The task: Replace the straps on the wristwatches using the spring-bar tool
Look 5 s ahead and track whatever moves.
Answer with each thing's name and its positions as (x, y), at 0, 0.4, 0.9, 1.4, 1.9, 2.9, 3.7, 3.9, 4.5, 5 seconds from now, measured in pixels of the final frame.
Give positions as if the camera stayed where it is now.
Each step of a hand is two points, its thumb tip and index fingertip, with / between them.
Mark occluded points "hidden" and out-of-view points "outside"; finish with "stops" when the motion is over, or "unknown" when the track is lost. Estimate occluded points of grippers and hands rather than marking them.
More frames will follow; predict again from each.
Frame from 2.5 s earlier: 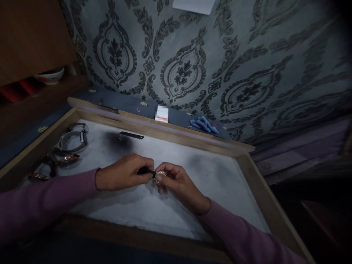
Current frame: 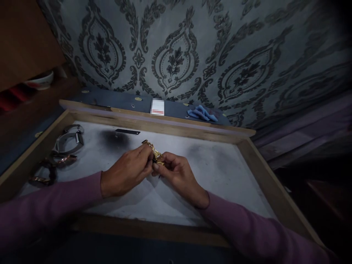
gold watch with black strap and gold clasp: (157, 158) (157, 159) (159, 166) (157, 162) (154, 156) (164, 147) (166, 146) (166, 146) (165, 148) (165, 149)
left hand: (152, 161)/(151, 165) (152, 160)/(151, 164) (151, 159)/(159, 158) (151, 160)/(155, 163) (152, 160)/(151, 164) (148, 161)/(151, 154) (146, 153)/(148, 152) (146, 158)/(149, 153) (149, 159)/(152, 156) (149, 161)/(152, 155)
right hand: (152, 165)/(157, 169) (153, 163)/(158, 169) (157, 162)/(159, 164) (157, 160)/(156, 165) (155, 161)/(155, 162) (173, 144)/(176, 145) (175, 143)/(178, 143) (175, 143)/(177, 143) (173, 145)/(175, 145) (171, 146)/(174, 146)

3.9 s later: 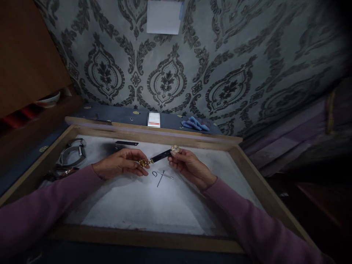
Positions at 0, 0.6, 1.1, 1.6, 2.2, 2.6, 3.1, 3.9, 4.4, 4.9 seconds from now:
gold watch with black strap and gold clasp: (162, 155) (161, 157) (161, 158) (158, 161) (161, 163) (159, 166) (171, 174) (227, 174) (235, 175) (226, 172)
left hand: (144, 167)/(147, 162) (147, 168)/(150, 165) (147, 169)/(150, 164) (152, 172)/(145, 174) (151, 173)/(149, 177) (149, 170)/(152, 171) (176, 196)/(165, 197) (216, 203)/(218, 199) (218, 174)/(231, 167) unknown
right hand: (169, 152)/(172, 153) (168, 154)/(170, 154) (167, 155)/(169, 155) (164, 158)/(166, 159) (164, 159)/(164, 159) (162, 164)/(162, 165) (173, 163)/(171, 162) (220, 160)/(215, 160) unknown

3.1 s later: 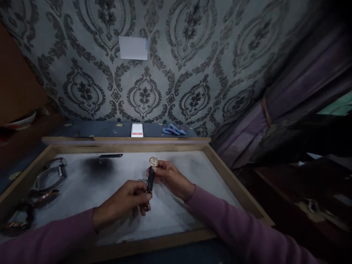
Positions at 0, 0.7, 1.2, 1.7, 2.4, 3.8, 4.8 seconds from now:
gold watch with black strap and gold clasp: (151, 178) (205, 171) (212, 171) (206, 170) (209, 168) (208, 163) (210, 165)
left hand: (156, 197)/(148, 201) (193, 198)/(195, 194) (195, 172)/(204, 164) unknown
right hand: (151, 168)/(151, 167) (195, 159)/(193, 160) unknown

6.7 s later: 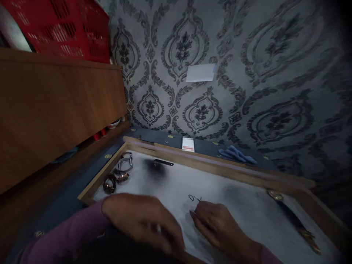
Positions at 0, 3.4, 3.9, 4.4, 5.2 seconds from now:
rose-gold watch with brown leather strap: (122, 176) (125, 178) (131, 175) (151, 179) (189, 196)
left hand: (165, 223)/(172, 231) (118, 169)/(123, 174) (126, 168)/(127, 171) (145, 168)/(147, 172) (180, 181)/(187, 188)
right hand: (194, 210)/(201, 228) (191, 203)/(200, 216) (192, 207)/(199, 219) (189, 206)/(195, 218) (192, 191)/(189, 192)

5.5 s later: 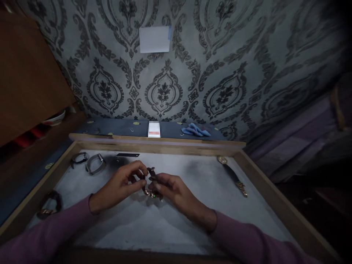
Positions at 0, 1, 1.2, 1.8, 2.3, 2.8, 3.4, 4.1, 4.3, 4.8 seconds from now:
rose-gold watch with brown leather strap: (152, 191) (155, 188) (155, 188) (154, 192) (150, 196) (152, 199) (152, 205) (155, 196) (154, 197) (153, 208)
left hand: (146, 180)/(146, 179) (148, 179)/(153, 177) (149, 184)/(151, 182) (144, 193)/(149, 190) (147, 198)/(147, 194) (155, 201)/(147, 197) (150, 197)/(148, 192) (147, 186)/(147, 178) (149, 186)/(148, 180) (150, 189)/(149, 185)
right hand: (152, 183)/(148, 185) (157, 187)/(153, 178) (156, 189)/(155, 182) (155, 192)/(155, 191) (155, 194)/(150, 194) (156, 196)/(149, 198) (158, 196)/(145, 192) (161, 183)/(151, 177) (158, 187)/(149, 179) (155, 190)/(149, 188)

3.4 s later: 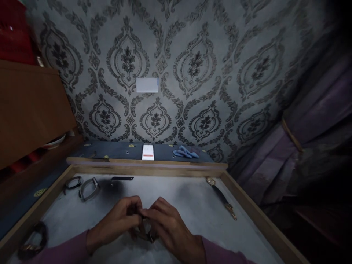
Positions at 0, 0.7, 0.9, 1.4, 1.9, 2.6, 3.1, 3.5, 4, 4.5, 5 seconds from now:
rose-gold watch with brown leather strap: (144, 230) (148, 219) (147, 220) (146, 233) (144, 239) (149, 234) (151, 229) (151, 230) (141, 228) (140, 213) (141, 204)
left hand: (142, 221)/(141, 216) (140, 208)/(140, 200) (142, 209)/(141, 203) (143, 212)/(142, 209) (143, 203)/(138, 210) (142, 198)/(140, 205) (147, 218)/(144, 204) (147, 238)/(147, 225) (137, 214)/(138, 211) (135, 198)/(134, 195) (133, 197)/(132, 194)
right hand: (150, 218)/(138, 215) (153, 206)/(144, 199) (151, 210)/(142, 202) (147, 213)/(142, 212) (146, 219)/(137, 220) (147, 214)/(141, 213) (149, 209)/(143, 204) (154, 194)/(153, 195) (149, 202)/(145, 207) (142, 231)/(137, 234) (148, 213)/(148, 208)

